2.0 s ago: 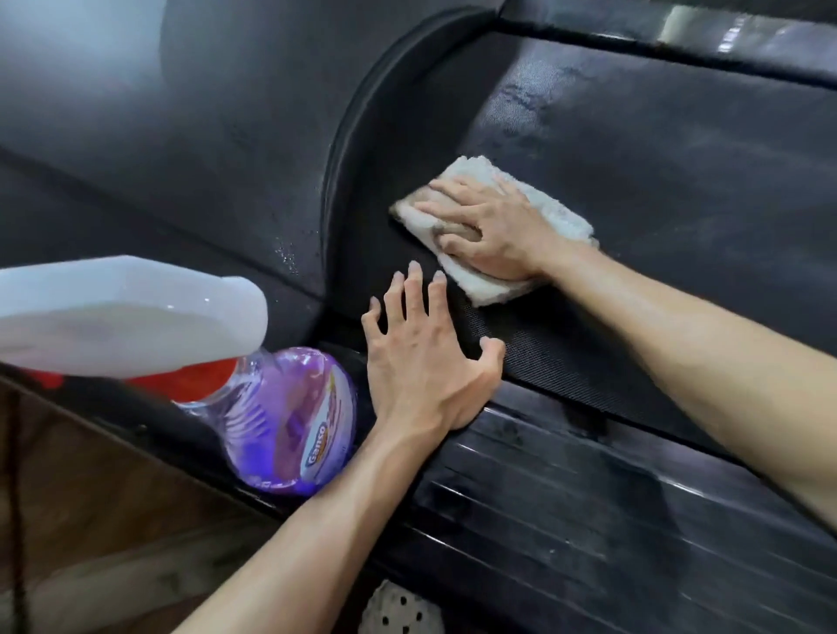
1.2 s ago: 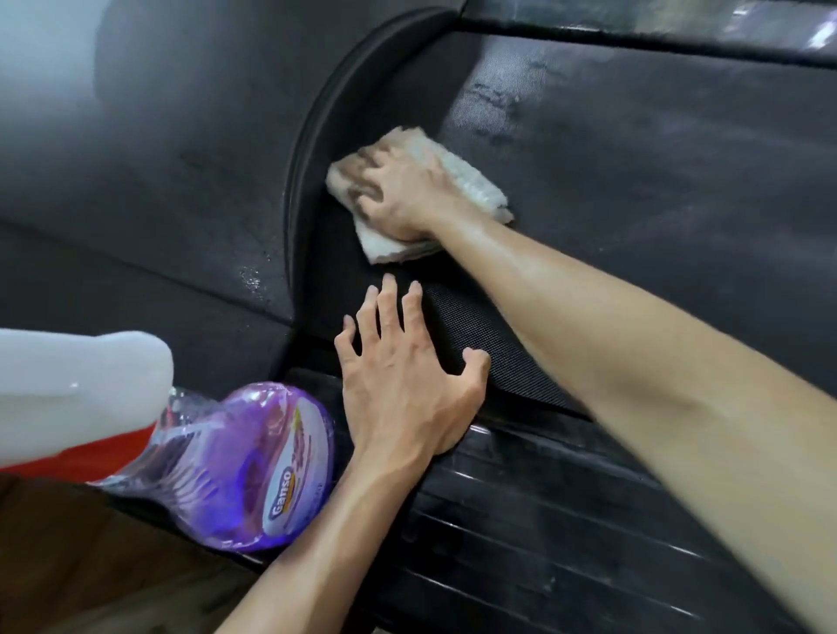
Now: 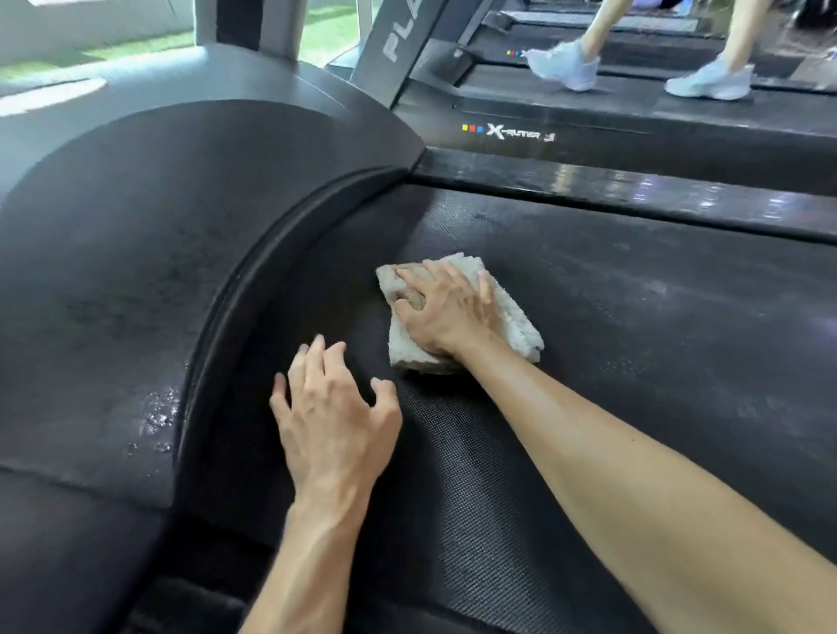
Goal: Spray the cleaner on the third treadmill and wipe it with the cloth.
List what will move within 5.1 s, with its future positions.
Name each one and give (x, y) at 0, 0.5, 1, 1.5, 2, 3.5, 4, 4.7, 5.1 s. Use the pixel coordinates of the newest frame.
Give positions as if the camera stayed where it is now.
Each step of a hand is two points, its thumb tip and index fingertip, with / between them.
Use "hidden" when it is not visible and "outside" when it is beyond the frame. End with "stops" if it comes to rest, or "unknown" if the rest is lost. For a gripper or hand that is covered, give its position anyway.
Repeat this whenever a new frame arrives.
folded white cleaning cloth: (455, 314) (451, 300) (396, 290) (407, 279) (457, 283) (513, 294) (521, 295) (470, 300) (479, 286)
left hand: (374, 377)/(336, 343) (376, 376)/(323, 340) (378, 379)/(323, 346) stops
right hand: (398, 296)/(401, 267) (400, 289)/(395, 265) (338, 286)/(340, 265) (355, 272)/(354, 255) (407, 270)/(409, 248) (466, 279)/(468, 256) (478, 275)/(474, 256) (421, 292)/(422, 268) (440, 265)/(438, 268)

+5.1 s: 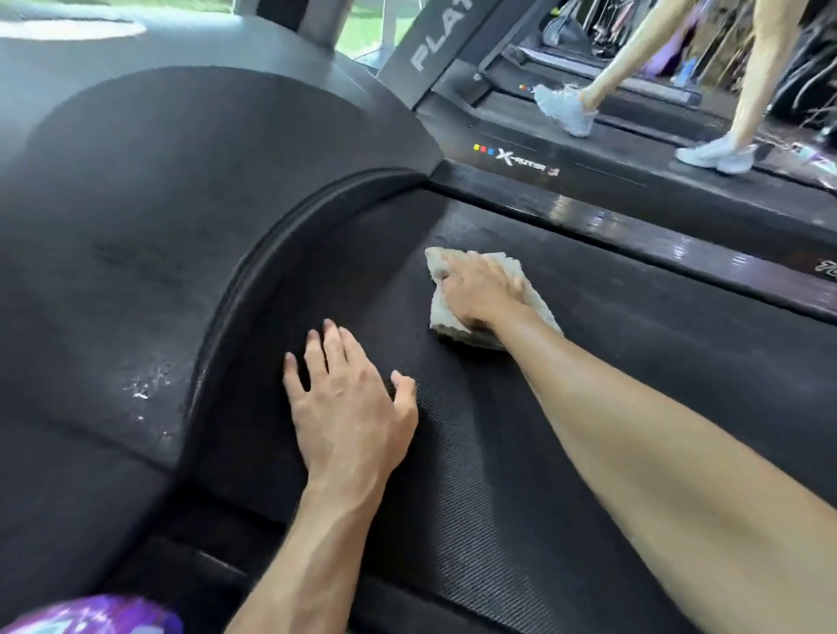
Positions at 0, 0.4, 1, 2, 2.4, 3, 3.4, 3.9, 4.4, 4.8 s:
folded white cleaning cloth: (487, 298) (515, 339) (531, 342) (513, 298) (498, 274) (495, 276) (476, 258) (470, 252) (460, 251) (449, 244)
left hand: (394, 372)/(333, 331) (392, 380)/(332, 338) (434, 368)/(381, 317) (467, 337)/(431, 290) (464, 339)/(429, 293) (460, 340)/(426, 299) (461, 338)/(428, 293) (461, 341)/(428, 298) (455, 347)/(422, 319) (459, 339)/(426, 292)
right hand: (455, 271)/(448, 274) (470, 325)/(459, 293) (504, 306)/(527, 290) (480, 282)/(495, 251) (467, 258)/(483, 232) (459, 258)/(468, 242) (440, 241)/(449, 230) (430, 233)/(439, 226) (435, 232)/(436, 232) (425, 223)/(434, 218)

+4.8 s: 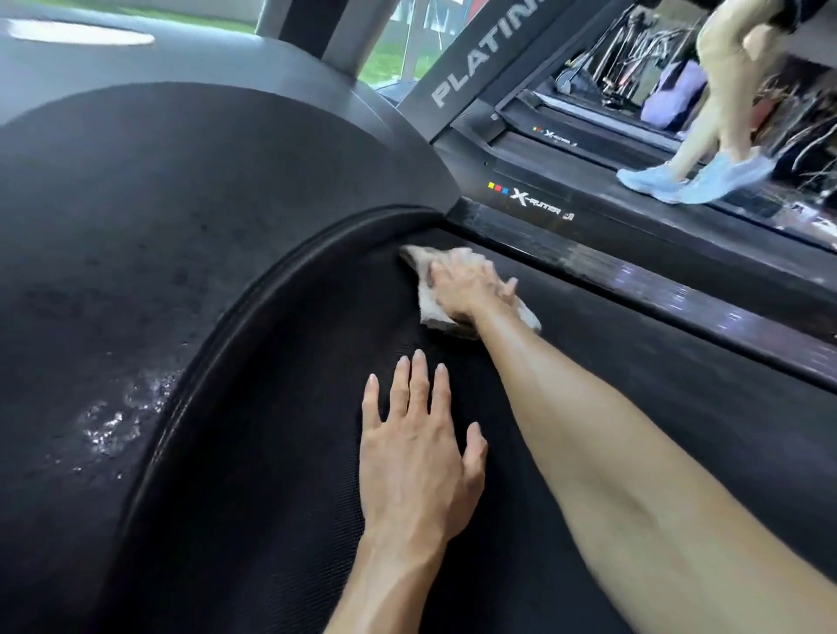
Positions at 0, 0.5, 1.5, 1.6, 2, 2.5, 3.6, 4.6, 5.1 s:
folded white cleaning cloth: (464, 292) (426, 288) (551, 348) (568, 348) (556, 353) (588, 371) (633, 364) (637, 405) (657, 470)
right hand: (440, 268)/(450, 262) (396, 265)/(413, 252) (515, 328)/(526, 305) (534, 326)/(548, 310) (522, 334)/(520, 306) (558, 349)/(556, 324) (598, 332)/(594, 341) (611, 381)/(604, 350) (629, 447)/(609, 394)

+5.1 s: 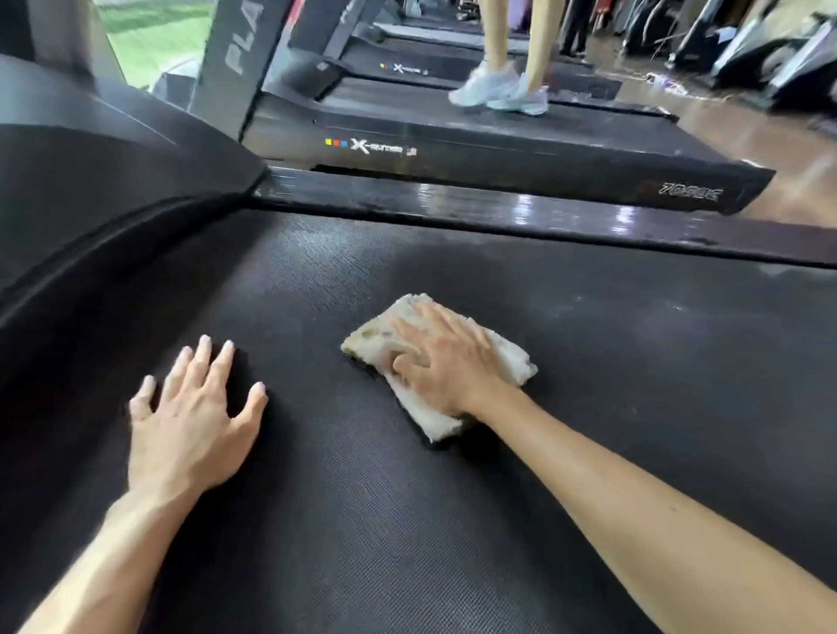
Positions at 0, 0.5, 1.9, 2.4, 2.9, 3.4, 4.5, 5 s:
folded white cleaning cloth: (437, 365) (487, 450) (577, 613) (629, 611) (637, 587) (651, 604) (665, 540) (649, 510)
left hand: (258, 385)/(224, 342) (325, 480)/(297, 411) (377, 621)/(358, 513) (419, 614)/(401, 509) (415, 598)/(405, 503) (412, 594)/(403, 503) (462, 434)/(440, 378) (469, 444)/(440, 380)
right hand: (401, 356)/(395, 316) (438, 442)/(442, 375) outside/(471, 521) (561, 631)/(526, 525) (565, 599)/(536, 508) (582, 620)/(542, 519) (604, 546)/(571, 464) (587, 502)/(570, 433)

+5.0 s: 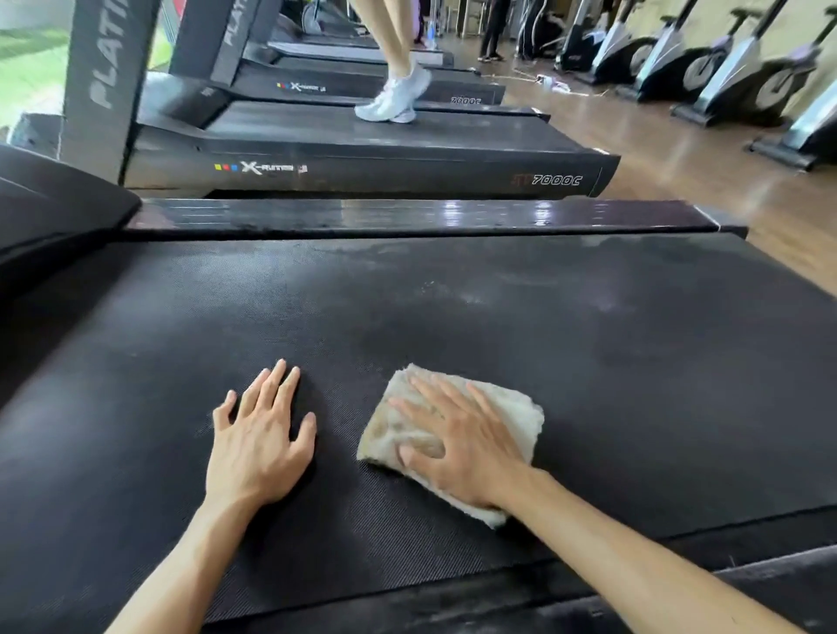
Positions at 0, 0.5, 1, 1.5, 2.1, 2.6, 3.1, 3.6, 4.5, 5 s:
folded white cleaning cloth: (452, 438) (439, 413) (414, 383) (444, 316) (433, 310) (434, 293) (440, 276) (398, 315) (490, 503) (578, 465)
left hand: (308, 414)/(293, 369) (309, 413)/(294, 367) (312, 413)/(297, 369) (320, 345)/(302, 310) (320, 344)/(306, 307) (318, 343)/(304, 306) (317, 344)/(304, 305) (320, 343)/(302, 308) (402, 496)/(363, 428) (478, 447)/(432, 388)
right hand: (402, 441)/(395, 392) (391, 414)/(382, 376) (365, 380)/(369, 342) (399, 301)/(412, 288) (391, 295)/(400, 280) (396, 277)/(402, 268) (413, 262)/(428, 265) (362, 302)/(368, 284) (433, 487)/(436, 428) (545, 449)/(517, 397)

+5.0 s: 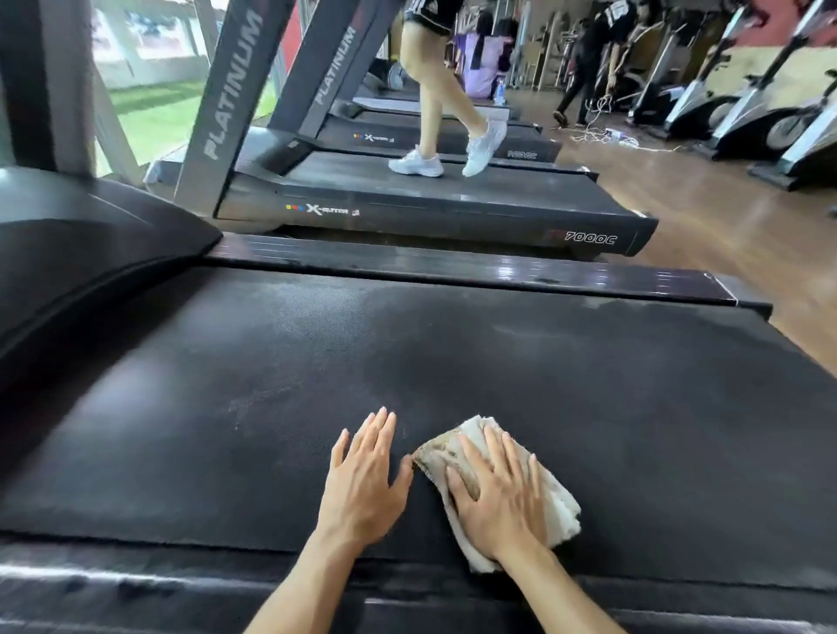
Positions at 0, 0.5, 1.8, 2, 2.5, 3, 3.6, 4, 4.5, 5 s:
folded white cleaning cloth: (496, 492) (493, 506) (402, 500) (492, 516) (553, 513) (499, 482) (500, 481) (502, 469) (495, 456) (534, 462)
left hand: (405, 457)/(390, 408) (375, 492)/(357, 440) (315, 457)/(298, 415) (395, 473)/(376, 429) (412, 478)/(396, 430) (410, 476)/(398, 426) (410, 475)/(399, 425) (410, 477)/(398, 429) stops
right hand: (460, 470)/(466, 429) (448, 485)/(454, 448) (340, 497)/(353, 452) (441, 505)/(446, 459) (509, 483)/(525, 460) (473, 451)/(477, 419) (463, 473)/(459, 425) (457, 452)/(465, 412) (463, 431)/(488, 400) (499, 439)/(529, 409)

